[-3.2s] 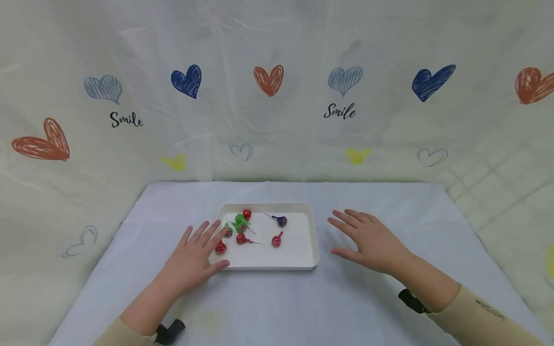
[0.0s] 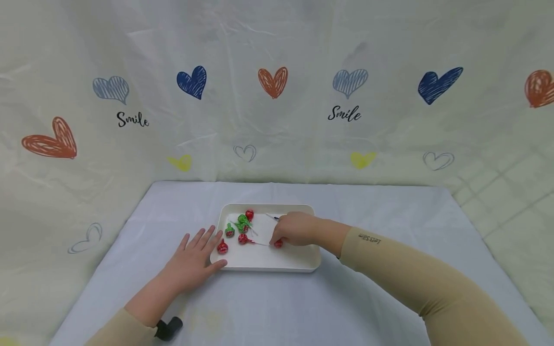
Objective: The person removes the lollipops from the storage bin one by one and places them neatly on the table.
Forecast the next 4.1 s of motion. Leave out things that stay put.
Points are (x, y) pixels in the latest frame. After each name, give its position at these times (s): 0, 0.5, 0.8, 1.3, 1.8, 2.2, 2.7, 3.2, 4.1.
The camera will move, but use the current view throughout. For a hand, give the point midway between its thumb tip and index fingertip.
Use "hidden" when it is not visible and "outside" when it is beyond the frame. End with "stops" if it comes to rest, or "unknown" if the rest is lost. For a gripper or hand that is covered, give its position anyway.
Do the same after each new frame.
red lollipop: (279, 243) (281, 242) (281, 242) (284, 230) (305, 218) (335, 225) (338, 240) (332, 248) (330, 248)
right hand: (283, 246) (287, 249) (286, 248) (289, 235) (311, 222) (340, 226) (342, 242) (342, 239) (336, 249)

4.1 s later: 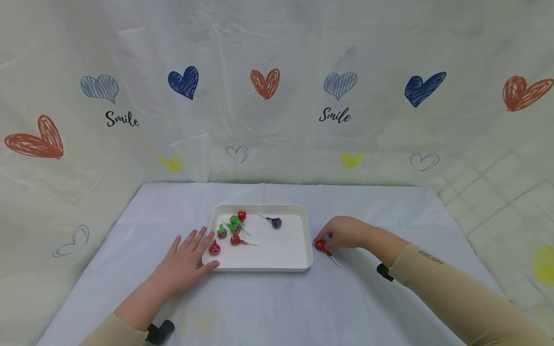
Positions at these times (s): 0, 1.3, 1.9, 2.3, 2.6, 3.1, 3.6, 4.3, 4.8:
purple lollipop: (275, 222) (275, 222) (275, 222) (275, 222) (275, 222) (275, 222) (275, 219) (278, 230) (281, 237)
right hand: (328, 248) (329, 231) (310, 223) (299, 222) (292, 223) (285, 223) (282, 225) (287, 234) (288, 237)

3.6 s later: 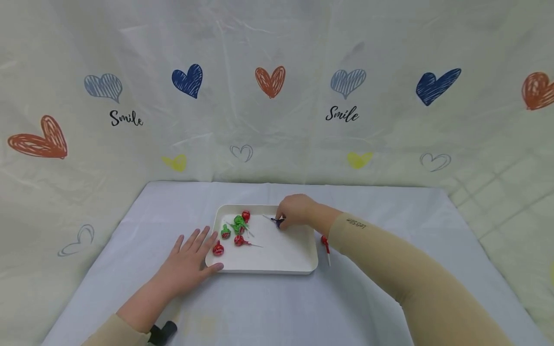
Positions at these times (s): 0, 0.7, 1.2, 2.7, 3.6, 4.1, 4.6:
purple lollipop: (279, 222) (283, 233) (285, 239) (284, 239) (286, 231) (305, 224) (338, 232)
right hand: (287, 226) (291, 236) (292, 239) (290, 242) (292, 231) (312, 224) (346, 232)

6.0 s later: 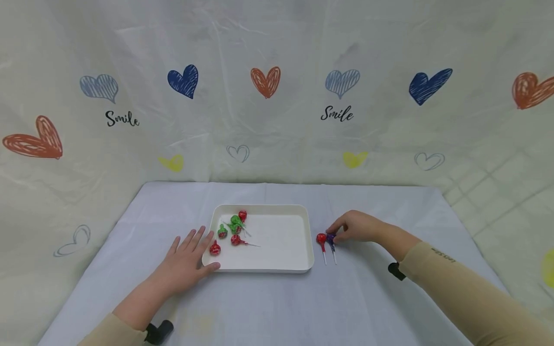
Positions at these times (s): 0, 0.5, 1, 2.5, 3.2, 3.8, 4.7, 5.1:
red lollipop: (237, 240) (237, 240) (237, 240) (237, 240) (238, 241) (250, 239) (276, 236) (275, 228)
right hand: (338, 239) (336, 230) (322, 225) (249, 242) (244, 246) (253, 245) (279, 241) (280, 230)

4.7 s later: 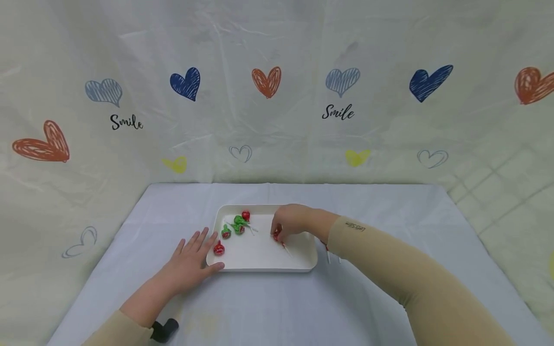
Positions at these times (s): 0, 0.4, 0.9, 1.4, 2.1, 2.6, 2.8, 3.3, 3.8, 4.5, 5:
red lollipop: (279, 235) (277, 227) (291, 221) (325, 226) (348, 236) (347, 238) (346, 239) (346, 239) (346, 239) (346, 239) hidden
right hand: (282, 240) (283, 229) (296, 222) (331, 227) (355, 236) (351, 238) (351, 239) (351, 232) (340, 224) (292, 217) (266, 225)

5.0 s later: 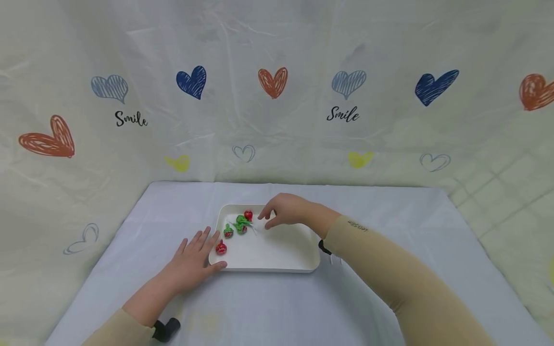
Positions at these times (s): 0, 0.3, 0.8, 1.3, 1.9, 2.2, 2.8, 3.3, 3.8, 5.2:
green lollipop: (241, 229) (241, 229) (241, 229) (245, 232) (261, 237) (269, 238) (271, 237) (270, 238) (276, 239) (280, 237)
right hand: (270, 226) (259, 230) (249, 233) (253, 237) (271, 241) (279, 240) (278, 237) (279, 241) (284, 239) (284, 239)

